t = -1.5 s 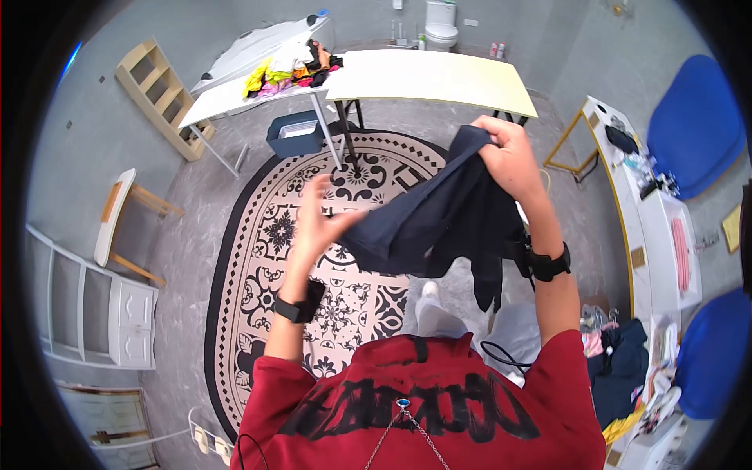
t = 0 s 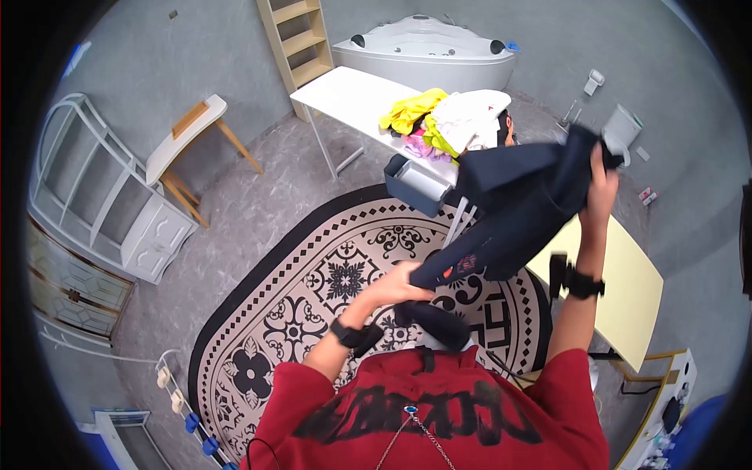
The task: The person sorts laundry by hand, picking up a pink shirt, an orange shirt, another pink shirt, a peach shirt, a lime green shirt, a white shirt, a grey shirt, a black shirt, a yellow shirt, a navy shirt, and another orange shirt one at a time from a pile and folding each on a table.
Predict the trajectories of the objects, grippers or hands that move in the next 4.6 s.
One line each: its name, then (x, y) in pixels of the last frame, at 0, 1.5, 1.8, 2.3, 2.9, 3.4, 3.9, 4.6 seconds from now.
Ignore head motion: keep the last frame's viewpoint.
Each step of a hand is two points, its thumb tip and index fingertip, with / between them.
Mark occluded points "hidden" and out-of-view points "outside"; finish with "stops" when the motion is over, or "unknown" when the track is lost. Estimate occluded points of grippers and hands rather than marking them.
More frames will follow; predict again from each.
black shirt: (511, 211) (439, 102) (433, 104) stops
left hand: (433, 297)/(437, 282) (435, 114)/(445, 98) (438, 95)/(440, 90) (458, 303)/(469, 307) (471, 430)/(477, 429) outside unknown
right hand: (598, 147)/(584, 141) (422, 119)/(432, 121) (433, 149)/(440, 154) (445, 327)/(451, 331) (420, 448)/(418, 448) outside outside outside

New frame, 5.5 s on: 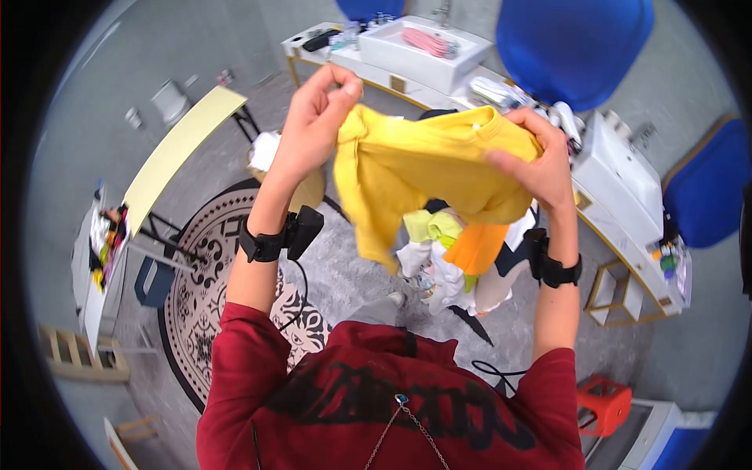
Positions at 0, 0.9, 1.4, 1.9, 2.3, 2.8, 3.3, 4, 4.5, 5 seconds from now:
yellow shirt: (429, 170) (138, 231) (109, 187) (114, 224) (100, 237) (101, 254) (83, 237) (93, 248) stops
left hand: (356, 86)/(356, 92) (107, 220)/(107, 205) (137, 235)/(138, 216) (108, 213)/(106, 210) (84, 225)/(81, 224) (89, 250)/(87, 252) (74, 230)/(69, 230) (88, 248)/(86, 247) (124, 273)/(127, 271) (150, 271)/(154, 270)
right hand: (507, 139)/(507, 133) (120, 190)/(114, 177) (90, 157)/(88, 157) (130, 189)/(128, 185) (107, 253)/(105, 258) (97, 250)/(98, 259) (79, 236)/(80, 241) (99, 233)/(100, 235) (139, 277)/(143, 275) (176, 291)/(179, 293)

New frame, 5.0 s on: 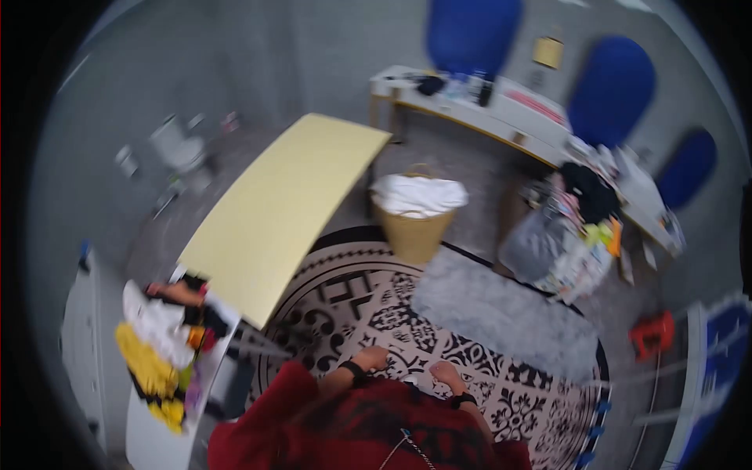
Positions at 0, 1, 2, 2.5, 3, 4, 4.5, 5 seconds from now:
navy shirt: hidden (613, 196) (624, 191) (638, 181) (637, 159) (511, 133) (457, 158) (365, 263)
left hand: (382, 366)/(381, 362) (562, 243)/(561, 242) (614, 198)/(615, 196) (641, 168)/(645, 165) (617, 136)/(616, 134) (526, 189)/(517, 184) (467, 166)/(454, 171) (340, 249)/(317, 269)
right hand: (430, 370)/(431, 372) (575, 285)/(572, 286) (619, 255)/(617, 256) (627, 197)/(627, 194) (638, 150)/(638, 149) (487, 77)/(489, 90) (468, 168)/(430, 166) (400, 263)/(394, 292)

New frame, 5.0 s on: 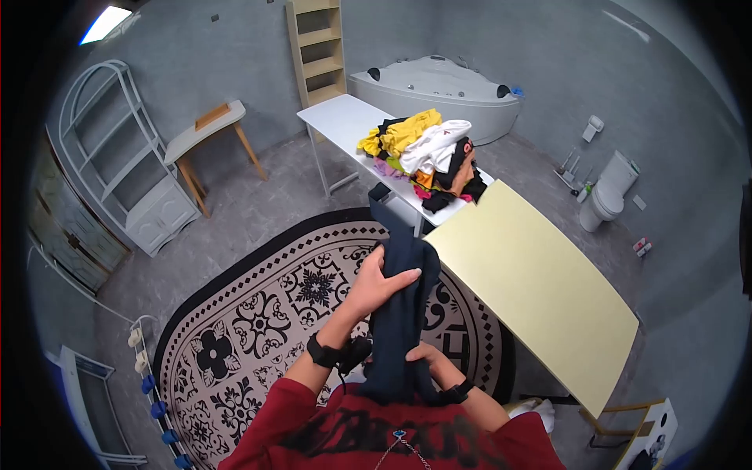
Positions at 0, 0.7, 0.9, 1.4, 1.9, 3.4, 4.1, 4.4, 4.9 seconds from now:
navy shirt: (402, 300) (395, 153) (412, 120) (429, 120) (430, 118) hidden hidden hidden hidden
left hand: (417, 273)/(409, 252) (396, 134)/(392, 127) (417, 107)/(410, 103) (424, 137)/(432, 120) (402, 141)/(412, 140) outside unknown
right hand: (408, 359)/(386, 345) (404, 181)/(391, 186) (418, 138)/(406, 140) (432, 147)/(428, 150) (398, 201)/(404, 209) outside outside unknown

